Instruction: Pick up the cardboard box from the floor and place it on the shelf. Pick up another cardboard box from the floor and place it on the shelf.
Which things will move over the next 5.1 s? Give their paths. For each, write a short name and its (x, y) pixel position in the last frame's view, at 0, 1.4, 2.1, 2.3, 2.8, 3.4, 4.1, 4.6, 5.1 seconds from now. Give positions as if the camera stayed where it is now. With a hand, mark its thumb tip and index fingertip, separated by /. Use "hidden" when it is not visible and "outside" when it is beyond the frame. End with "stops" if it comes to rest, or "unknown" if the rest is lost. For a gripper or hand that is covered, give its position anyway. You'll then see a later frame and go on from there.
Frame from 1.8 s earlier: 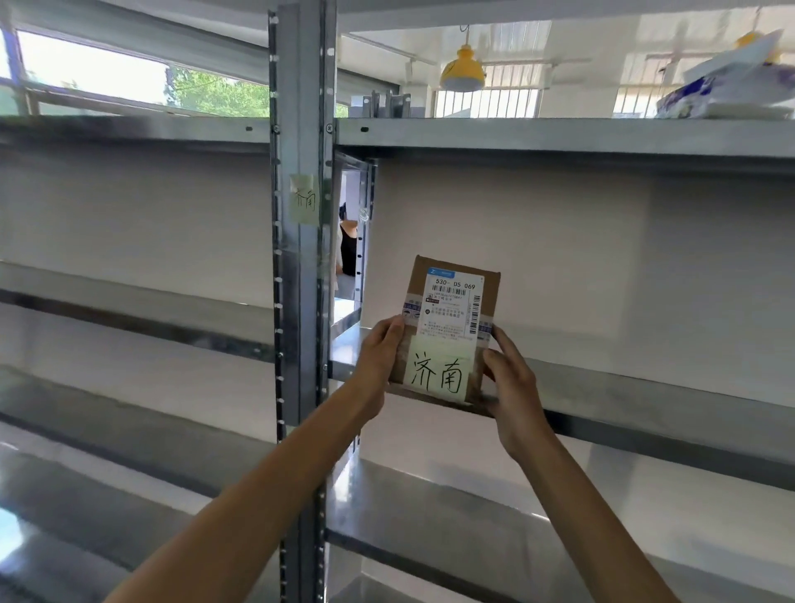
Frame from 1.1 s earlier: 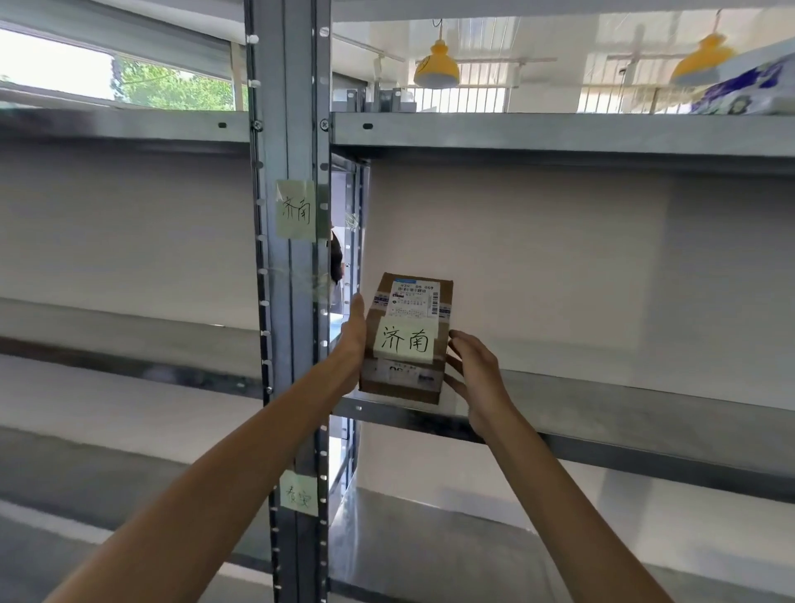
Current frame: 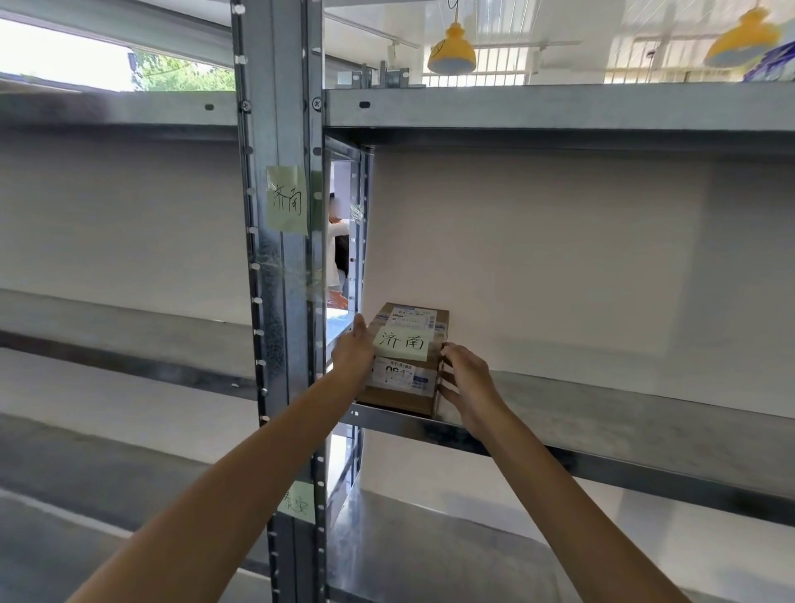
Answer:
taped cardboard box labeled 济南: (404, 357) (412, 371) (412, 371) (412, 371) (412, 371) (412, 371) hidden hidden hidden
left hand: (356, 314)/(376, 338) (392, 351)/(383, 312) (450, 515)/(421, 446) (398, 517)/(384, 465) (430, 528)/(408, 460) outside outside unknown
right hand: (445, 353)/(429, 347) (464, 373)/(464, 341) (516, 499)/(512, 444) (534, 518)/(519, 463) (547, 538)/(536, 475) outside unknown

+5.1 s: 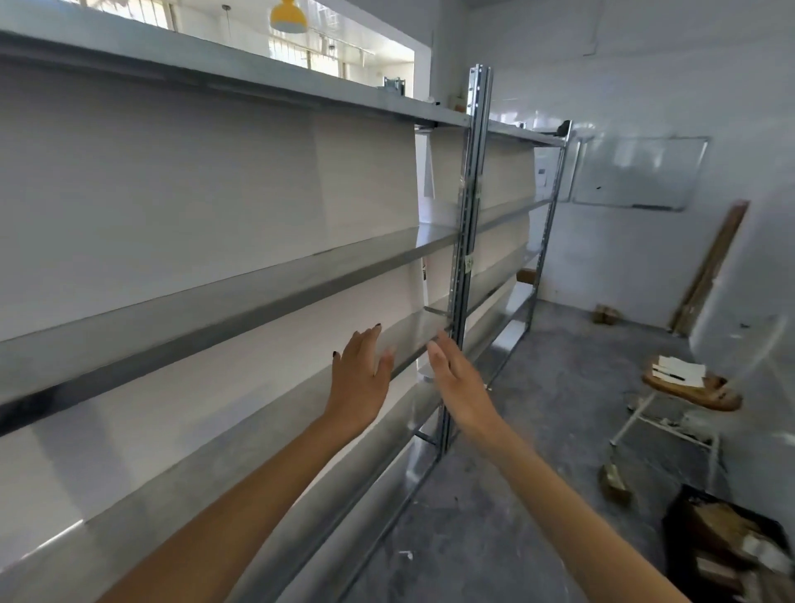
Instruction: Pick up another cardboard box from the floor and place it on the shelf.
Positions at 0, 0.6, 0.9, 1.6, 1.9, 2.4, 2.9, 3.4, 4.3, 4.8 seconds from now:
left hand: (389, 345)/(379, 323) (512, 348)/(501, 328) (564, 341)/(546, 316) (621, 336)/(604, 320) (616, 328)/(605, 321) (642, 329)/(632, 323) (682, 325)/(668, 318) (676, 323)/(663, 321) (681, 307)/(672, 308) (710, 303)/(700, 306)
right hand: (431, 343)/(437, 326) (552, 351)/(567, 334) (605, 342)/(617, 330) (666, 332)/(664, 330) (670, 329)/(657, 335) (709, 336)/(696, 342) (747, 334)/(734, 338) (733, 330)/(723, 337) (718, 311)/(710, 315) (746, 313)/(736, 316)

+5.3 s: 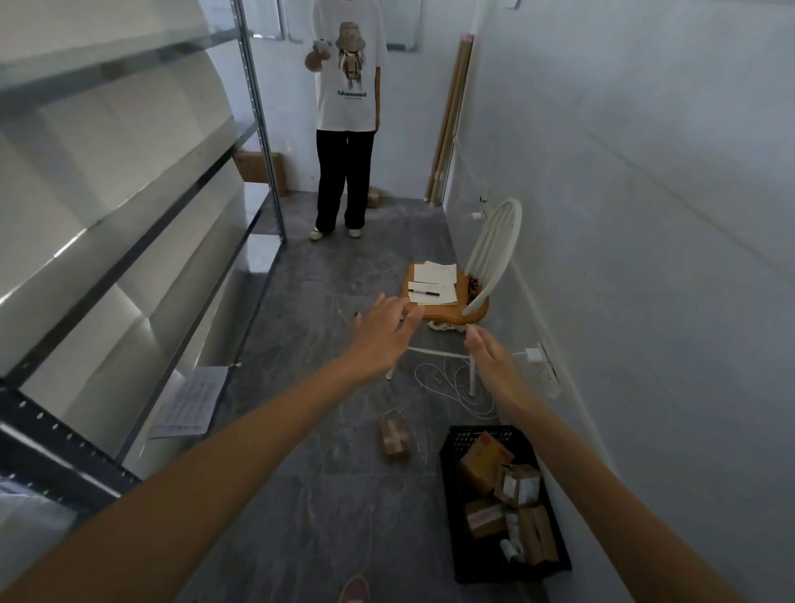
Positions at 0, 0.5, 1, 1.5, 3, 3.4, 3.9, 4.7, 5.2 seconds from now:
small cardboard box labeled 泰安: (395, 436) (395, 436) (395, 436) (395, 436) (393, 391) (392, 302) (377, 248) (348, 236) (280, 276)
left hand: (421, 306)/(410, 299) (392, 287)/(386, 288) (400, 271)/(396, 281) (394, 300)/(392, 308) (379, 393)/(383, 389) (369, 300)/(370, 297) (352, 244)/(351, 240) (330, 224)/(325, 233) (258, 263)/(248, 278)
right hand: (472, 326)/(459, 323) (431, 305)/(426, 308) (437, 283)/(431, 288) (429, 302)/(427, 313) (410, 384)/(402, 382) (413, 299)/(406, 288) (407, 244)/(398, 233) (384, 224)/(375, 210) (322, 254)/(307, 251)

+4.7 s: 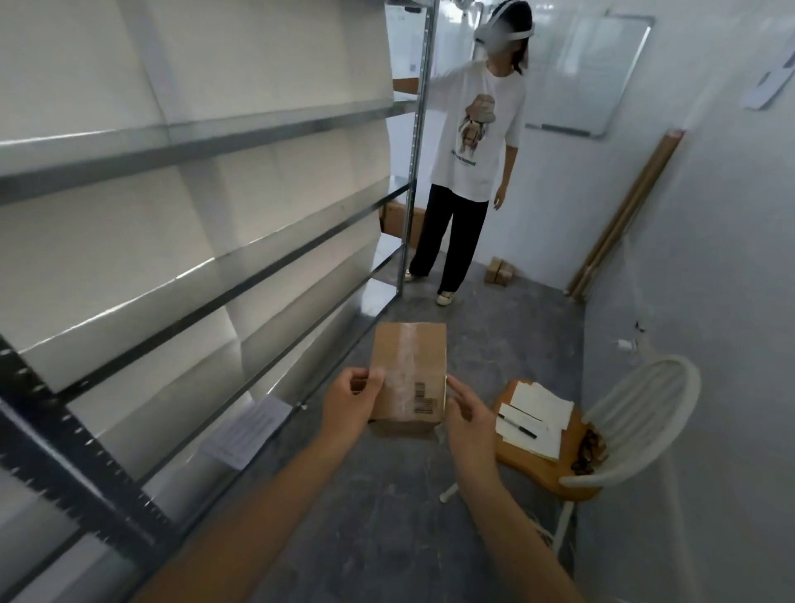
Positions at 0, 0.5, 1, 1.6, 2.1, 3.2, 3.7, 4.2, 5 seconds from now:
small cardboard box labeled 泰安: (409, 377) (276, 430) outside hidden hidden hidden hidden hidden hidden
left hand: (379, 368)/(373, 373) (251, 411)/(241, 418) outside unknown
right hand: (449, 397)/(447, 370) (343, 418)/(328, 404) (147, 554)/(105, 524) outside unknown

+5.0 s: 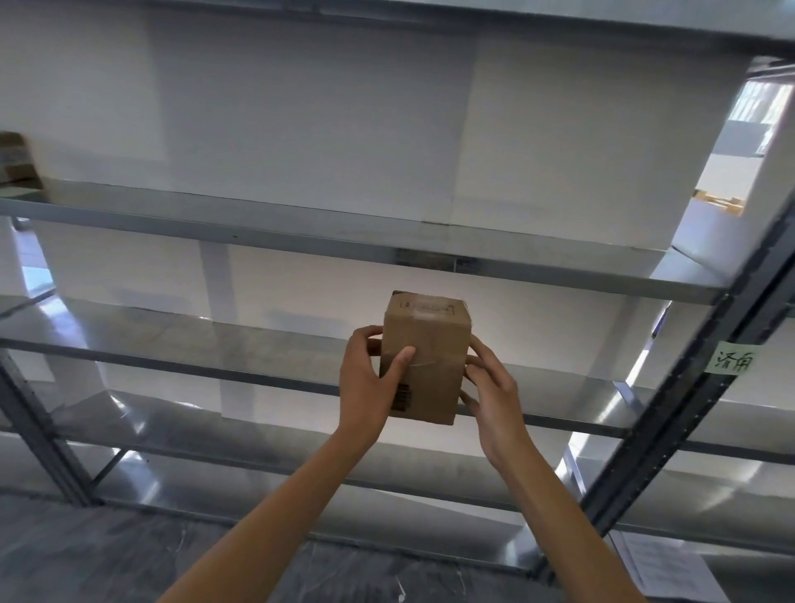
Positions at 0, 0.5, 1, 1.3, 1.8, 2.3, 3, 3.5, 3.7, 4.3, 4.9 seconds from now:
small cardboard box labeled 泰安: (425, 357) (423, 356) (412, 354) (418, 355) (424, 365) (415, 357) (426, 348) (429, 343) (431, 339) (445, 300) (447, 294)
left hand: (412, 344)/(384, 325) (455, 374)/(385, 318) (443, 353)/(373, 311) (431, 346)/(379, 323) (423, 366)/(396, 347) (415, 363)/(386, 351) (417, 356)/(384, 339) (395, 354)/(379, 334) (375, 342)/(375, 336) (378, 307)/(384, 306) (383, 293)/(388, 291)
right hand: (466, 353)/(464, 331) (448, 367)/(451, 345) (462, 358)/(461, 339) (464, 360)/(457, 351) (462, 364)/(462, 351) (451, 363)/(458, 346) (466, 364)/(466, 358) (475, 346)/(471, 337) (479, 337)/(476, 338) (492, 292)/(481, 292) (474, 294)/(475, 287)

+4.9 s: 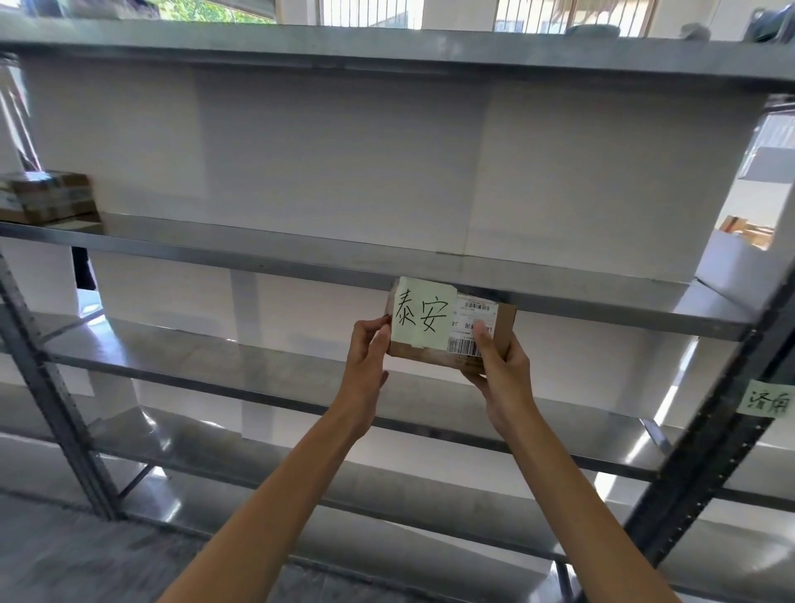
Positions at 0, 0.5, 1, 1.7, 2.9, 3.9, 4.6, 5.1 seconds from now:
small cardboard box labeled 泰安: (450, 326) (446, 313) (434, 311) (361, 314) (140, 324) (113, 295) (72, 287) (10, 291)
left hand: (388, 324)/(392, 321) (416, 334)/(394, 321) (408, 332)/(385, 320) (297, 328)/(309, 321) (70, 355)/(85, 339) (45, 310)/(63, 312) (9, 299)/(20, 299) outside
right hand: (475, 326)/(478, 319) (497, 318)/(517, 298) (435, 352)/(451, 308) (402, 323)/(404, 302) (181, 323)/(191, 302) (152, 293)/(159, 278) (104, 288)/(117, 277) (42, 290)/(53, 277)

